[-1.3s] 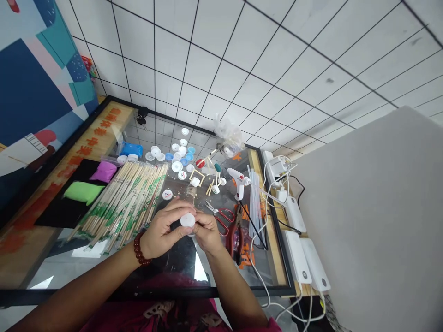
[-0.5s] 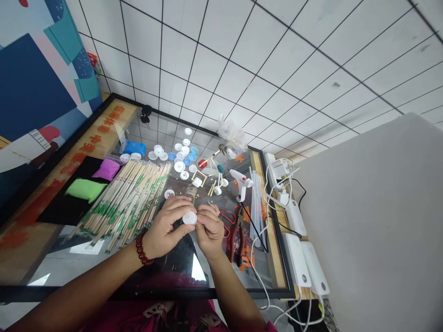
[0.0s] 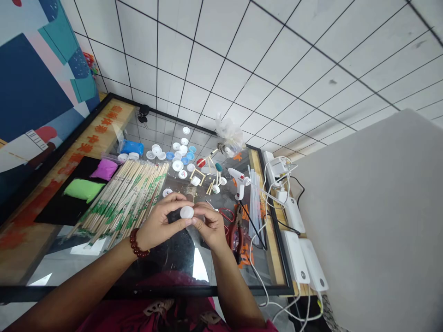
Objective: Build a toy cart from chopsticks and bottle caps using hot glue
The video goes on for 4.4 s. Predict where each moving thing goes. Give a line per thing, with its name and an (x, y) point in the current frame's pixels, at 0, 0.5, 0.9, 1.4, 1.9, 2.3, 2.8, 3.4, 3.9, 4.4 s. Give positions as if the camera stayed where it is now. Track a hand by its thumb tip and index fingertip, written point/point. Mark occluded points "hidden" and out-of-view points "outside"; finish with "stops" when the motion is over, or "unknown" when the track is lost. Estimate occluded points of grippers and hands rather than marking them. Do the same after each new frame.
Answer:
short chopstick axle with white cap wheel: (187, 213) (188, 200) (188, 199) (189, 200) (185, 209) (183, 209) (190, 213) (187, 215) hidden hidden
white bottle cap: hidden (204, 199) (203, 201) (203, 203) (198, 211) (197, 213) (198, 218) (193, 218) (192, 218) (191, 223)
left hand: (192, 219)/(196, 209) (186, 207)/(187, 194) (186, 205)/(184, 190) (185, 205)/(187, 192) (179, 215)/(186, 200) (181, 213)/(184, 205) (190, 215)/(193, 212) (188, 215)/(189, 216) (187, 215)/(189, 217) (187, 218)/(187, 222)
right hand: (191, 219)/(189, 215) (200, 214)/(217, 187) (197, 208)/(203, 196) (199, 207)/(202, 198) (195, 219)/(198, 201) (195, 219)/(198, 211) (196, 224)/(198, 213) (191, 225)/(192, 215) (185, 225)/(188, 212) (189, 225)/(185, 219)

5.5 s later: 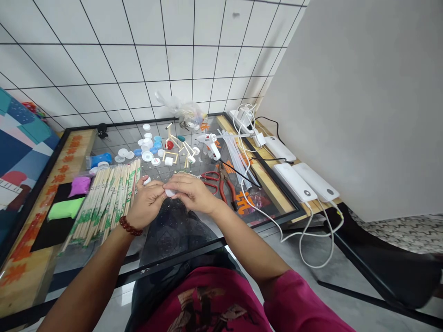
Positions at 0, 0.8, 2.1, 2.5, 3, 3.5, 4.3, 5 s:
white bottle cap: (170, 192) (170, 192) (172, 191) (171, 192) (173, 192) (173, 191) (180, 191) (182, 189)
left hand: (168, 190)/(172, 198) (169, 190)/(174, 197) (170, 192)/(172, 201) (172, 192)/(172, 202) (172, 192)/(173, 202) (171, 192)/(173, 200) (174, 200)/(173, 184) (166, 198)/(163, 190)
right hand: (172, 194)/(161, 191) (169, 198)/(164, 188) (167, 202)/(169, 190) (171, 198)/(167, 191) (169, 201)/(168, 191) (167, 207)/(168, 185) (180, 198)/(178, 189) (184, 195)/(179, 187)

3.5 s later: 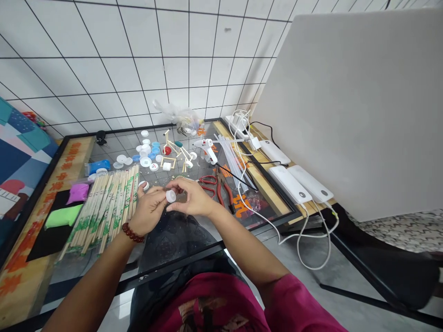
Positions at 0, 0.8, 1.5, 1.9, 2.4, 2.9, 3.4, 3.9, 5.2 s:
short chopstick axle with white cap wheel: hidden (164, 201) (166, 197) (167, 197) (171, 197) (171, 198) (166, 193) (155, 184) (136, 181)
white bottle cap: (171, 196) (178, 195) (181, 194) (182, 191) (178, 194) (179, 195) (173, 189) (158, 198) (158, 198)
left hand: (169, 197)/(172, 205) (173, 205)/(171, 189) (165, 203)/(162, 195) (165, 207)/(166, 194) (168, 197)/(171, 194) (168, 197)/(171, 200) (164, 193)/(168, 195) (157, 187)/(158, 187) (137, 178)/(133, 178)
right hand: (165, 212)/(166, 191) (178, 203)/(176, 194) (182, 199)/(177, 192) (185, 198)/(175, 186) (176, 200)/(172, 191) (179, 201)/(171, 193) (172, 207)/(169, 177) (174, 190)/(168, 176) (201, 153)/(207, 150)

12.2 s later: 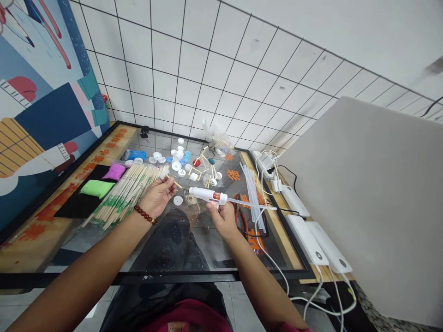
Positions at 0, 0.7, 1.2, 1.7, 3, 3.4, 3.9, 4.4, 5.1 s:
short chopstick axle with white cap wheel: (172, 180) (170, 178) (171, 177) (172, 178) (215, 182) (217, 181) (205, 191) (199, 193) (206, 188)
white bottle cap: (178, 200) (178, 200) (178, 200) (178, 200) (179, 200) (178, 188) (189, 195) stops
white hot glue gun: (210, 196) (231, 185) (234, 175) (236, 168) stops
left hand: (176, 179)/(170, 180) (173, 178)/(169, 179) (171, 177)/(168, 177) (175, 178)/(171, 178) (180, 207)/(185, 194) (180, 193)/(179, 186) (188, 198)/(191, 190) (189, 201)/(189, 196) (196, 201)/(193, 191)
right hand: (208, 203)/(204, 199) (225, 190)/(225, 185) unknown

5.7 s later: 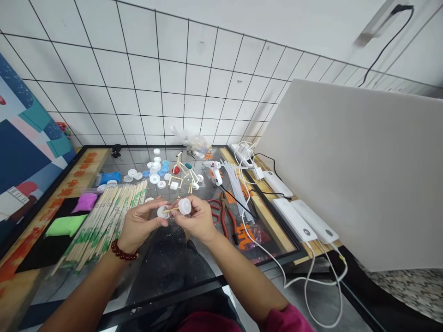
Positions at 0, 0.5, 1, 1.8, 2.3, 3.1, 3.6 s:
short chopstick axle with white cap wheel: (180, 207) (181, 208) (182, 211) (178, 209) (175, 208) (169, 207) hidden
white bottle cap: (163, 213) (165, 214) (162, 210) (162, 204) (162, 204) (163, 205) (166, 213)
left hand: (170, 221)/(165, 204) (172, 225)/(167, 207) (168, 218)/(164, 201) (159, 202)/(167, 195) (166, 210)/(161, 199) (167, 211)/(163, 200) (171, 220)/(169, 207)
right hand: (171, 213)/(175, 209) (172, 216)/(176, 211) (169, 215)/(176, 198) (173, 210)/(171, 210) (171, 209)/(170, 211) (172, 210)/(167, 209) (167, 213)/(167, 215)

